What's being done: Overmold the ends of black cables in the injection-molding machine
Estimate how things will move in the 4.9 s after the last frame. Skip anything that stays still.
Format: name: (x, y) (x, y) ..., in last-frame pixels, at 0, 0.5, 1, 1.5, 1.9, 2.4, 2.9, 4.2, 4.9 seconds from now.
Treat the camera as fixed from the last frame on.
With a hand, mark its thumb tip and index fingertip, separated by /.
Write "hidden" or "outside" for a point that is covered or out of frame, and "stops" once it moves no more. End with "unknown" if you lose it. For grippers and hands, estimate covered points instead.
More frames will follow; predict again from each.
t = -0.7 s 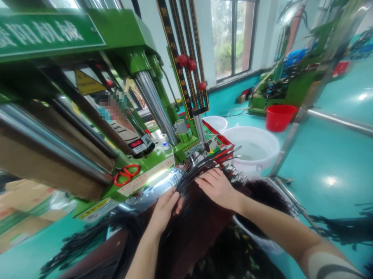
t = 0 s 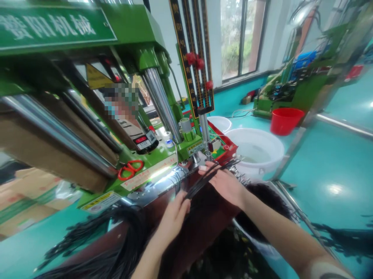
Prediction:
bunch of black cables with metal tips: (201, 183) (221, 204) (212, 218) (217, 226) (196, 213) (191, 214) (209, 206) (211, 209) (209, 222)
metal cable jig bar: hidden hidden hidden hidden hidden (194, 181) (207, 184) stops
left hand: (189, 201)/(190, 205) outside (217, 219)/(223, 224) (220, 209)/(227, 217) (198, 201)/(203, 207) (194, 202)/(195, 207) (218, 199)/(215, 205) (215, 203)/(215, 211) (199, 197)/(201, 201)
right hand: (216, 173)/(205, 165) (208, 213)/(199, 223) (202, 197)/(191, 192) (201, 211)/(190, 211) (192, 182)/(186, 180) (203, 182)/(202, 184) (216, 190)/(215, 195) (217, 195)/(213, 190) (218, 196)/(214, 190)

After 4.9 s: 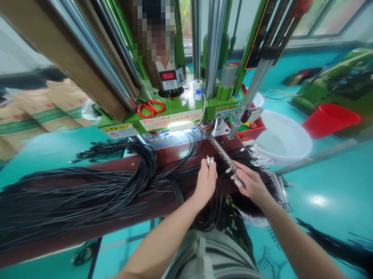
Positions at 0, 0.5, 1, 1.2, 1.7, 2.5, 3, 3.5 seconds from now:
bunch of black cables with metal tips: (217, 186) (219, 186) (217, 188) (217, 189) (215, 190) (214, 190) (211, 190) (209, 189)
metal cable jig bar: (224, 156) (218, 158) (219, 158) (217, 158) (217, 160) (216, 162) (215, 164) (212, 165)
left hand: (214, 162)/(214, 166) (222, 169)/(217, 174) unknown
right hand: (235, 169)/(229, 162) (232, 174)/(226, 165) (233, 172)/(227, 165) (233, 173)/(227, 166) (233, 173)/(226, 166) (233, 176)/(225, 168) stops

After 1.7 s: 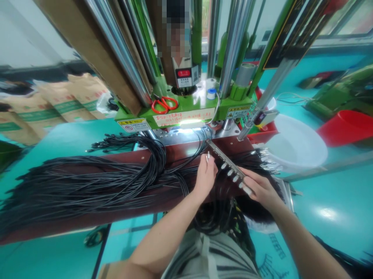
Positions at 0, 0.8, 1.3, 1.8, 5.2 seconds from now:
bunch of black cables with metal tips: (221, 191) (221, 191) (218, 191) (216, 190) (214, 165)
bunch of black cables with molded ends: (201, 146) (201, 146) (201, 146) (201, 146) (188, 133)
metal cable jig bar: (226, 161) (225, 163) (224, 165) (220, 166) (198, 154)
left hand: (215, 158)/(215, 164) (220, 161)/(215, 172) (208, 158)/(205, 166) (211, 160)/(205, 168) (189, 137)/(189, 137)
right hand: (243, 176)/(235, 168) (242, 179)/(234, 170) (242, 179)/(233, 170) (240, 180)/(232, 170) (197, 111)/(196, 109)

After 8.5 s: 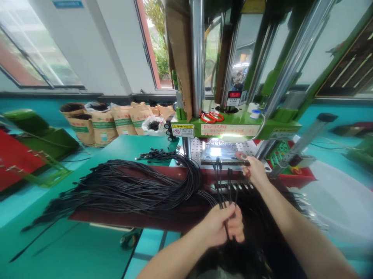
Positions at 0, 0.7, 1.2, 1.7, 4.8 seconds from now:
bunch of black cables with metal tips: (245, 198) (245, 198) (245, 198) (245, 198) (230, 163)
bunch of black cables with molded ends: (226, 198) (220, 193) (219, 198) (146, 150) hidden
metal cable jig bar: (228, 162) (227, 171) (220, 164) (229, 169) (229, 166)
left hand: (237, 205)/(240, 216) (224, 199)/(226, 206) (228, 206)/(230, 218) (154, 148)/(156, 147) (216, 149)/(215, 149)
right hand: (245, 158)/(246, 159) (243, 167)/(248, 168) (232, 169)/(238, 170) (244, 173)/(248, 175) (233, 149)/(232, 150)

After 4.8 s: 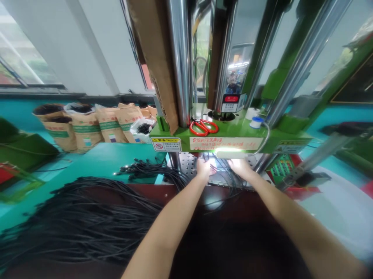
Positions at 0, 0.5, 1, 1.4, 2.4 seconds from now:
left hand: (211, 160)/(209, 159) (206, 160)/(206, 157) (211, 161)/(211, 158) (217, 157)/(215, 154) (219, 159)/(217, 154)
right hand: (229, 160)/(228, 160) (230, 158)/(229, 159) (225, 158)/(224, 158) (224, 156)/(223, 156) (219, 160)/(218, 158)

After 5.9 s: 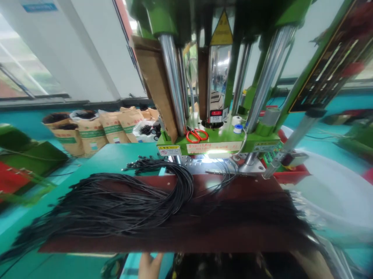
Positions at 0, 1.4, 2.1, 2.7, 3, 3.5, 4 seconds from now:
bunch of black cables with metal tips: hidden hidden (259, 204) (263, 183) (294, 227) (315, 223) (325, 207)
left hand: (164, 242)/(159, 236) outside/(220, 251) (251, 205)/(245, 204) (254, 191)/(249, 195) (263, 243)/(262, 240) (318, 241)/(313, 253) (326, 219)/(313, 226)
right hand: (287, 240)/(286, 219) (288, 245)/(286, 235) (303, 262)/(302, 234) (314, 259)/(292, 227) (310, 204)/(290, 190) (302, 223)/(284, 205) (328, 214)/(318, 214)

